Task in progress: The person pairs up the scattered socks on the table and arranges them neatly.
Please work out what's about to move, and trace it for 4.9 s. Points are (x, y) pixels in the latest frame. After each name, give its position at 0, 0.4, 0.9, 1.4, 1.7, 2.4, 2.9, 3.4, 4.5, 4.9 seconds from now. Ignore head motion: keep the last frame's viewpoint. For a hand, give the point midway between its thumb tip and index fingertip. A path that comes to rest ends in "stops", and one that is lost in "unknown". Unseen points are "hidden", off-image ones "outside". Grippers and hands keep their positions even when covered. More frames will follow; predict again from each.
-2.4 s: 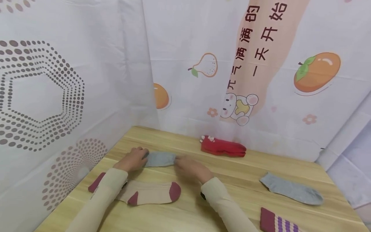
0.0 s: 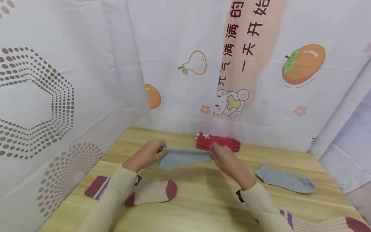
gray ankle sock: (183, 158) (190, 158) (204, 168) (223, 179) (226, 186) (229, 193) (244, 182) stops
left hand: (164, 154) (171, 155) (182, 161) (194, 171) (197, 179) (197, 180) (216, 177) (249, 175) (281, 176) (280, 174)
right hand: (209, 154) (219, 159) (232, 169) (244, 178) (243, 184) (244, 194) (262, 179) (283, 172) (293, 172) (296, 174)

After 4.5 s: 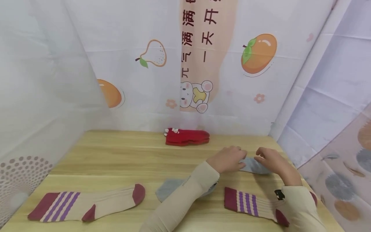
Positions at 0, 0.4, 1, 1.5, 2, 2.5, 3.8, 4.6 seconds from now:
gray ankle sock: (255, 166) (255, 166) (251, 167) (247, 168) (245, 169) (244, 162) (238, 158) (224, 160)
left hand: (244, 164) (245, 162) (234, 167) (231, 162) (226, 164) (225, 155) (215, 153) (201, 158)
right hand: (256, 159) (259, 159) (261, 164) (260, 166) (259, 165) (259, 158) (254, 151) (245, 152)

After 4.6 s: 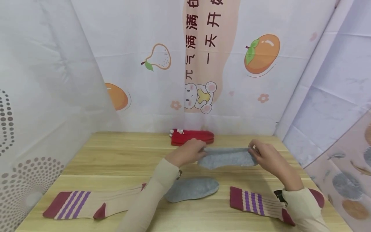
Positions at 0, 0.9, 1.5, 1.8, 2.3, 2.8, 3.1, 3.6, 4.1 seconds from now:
gray ankle sock: (228, 158) (208, 166) (197, 177) (196, 182) (194, 190) (192, 189) (194, 188) (193, 188) (192, 183)
left hand: (206, 158) (182, 167) (172, 176) (170, 182) (171, 189) (172, 182) (181, 198) (181, 214) (182, 206)
right hand: (249, 152) (232, 160) (221, 168) (218, 173) (214, 181) (207, 175) (205, 189) (206, 199) (206, 194)

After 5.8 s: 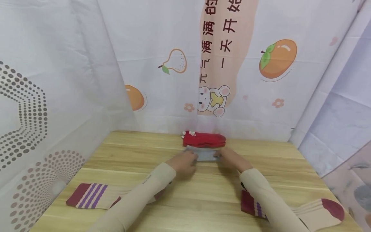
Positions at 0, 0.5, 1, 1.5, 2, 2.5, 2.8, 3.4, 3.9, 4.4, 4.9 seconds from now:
beige sock with purple stripes: (115, 195) (115, 195) (115, 195) (115, 195) (115, 195) (112, 199) (112, 198) (116, 198) (123, 191) (138, 188) (151, 186)
left hand: (194, 167) (193, 162) (175, 166) (147, 172) (110, 173) (88, 183) (81, 187) (84, 186) (89, 177) (99, 177) (109, 176)
right hand: (219, 158) (215, 159) (209, 165) (181, 171) (159, 176) (153, 196) (153, 199) (157, 199) (162, 193) (179, 191) (195, 188)

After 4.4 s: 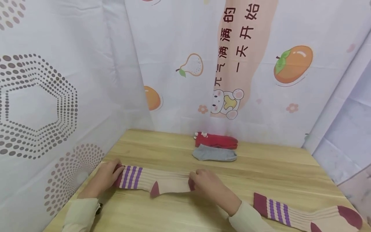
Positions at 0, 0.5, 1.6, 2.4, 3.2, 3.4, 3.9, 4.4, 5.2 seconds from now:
beige sock with purple stripes: (155, 181) (168, 180) (199, 198) (214, 221) stops
left hand: (119, 170) (128, 170) (157, 184) (173, 208) (184, 198) (189, 195) (209, 193) (239, 193) (268, 196)
right hand: (193, 187) (208, 186) (248, 201) (259, 225) (289, 220) (295, 220) (315, 219) (331, 218) (336, 209)

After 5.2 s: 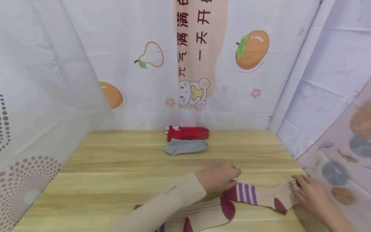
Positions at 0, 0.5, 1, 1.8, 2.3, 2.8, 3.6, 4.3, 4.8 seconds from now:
beige sock with purple stripes: (274, 197) (274, 197) (276, 195) (277, 185) (275, 182) (267, 186) (246, 187) (223, 192) (210, 199)
left hand: (235, 183) (236, 184) (234, 184) (228, 175) (225, 169) (215, 171) (192, 173) (167, 186) (151, 197)

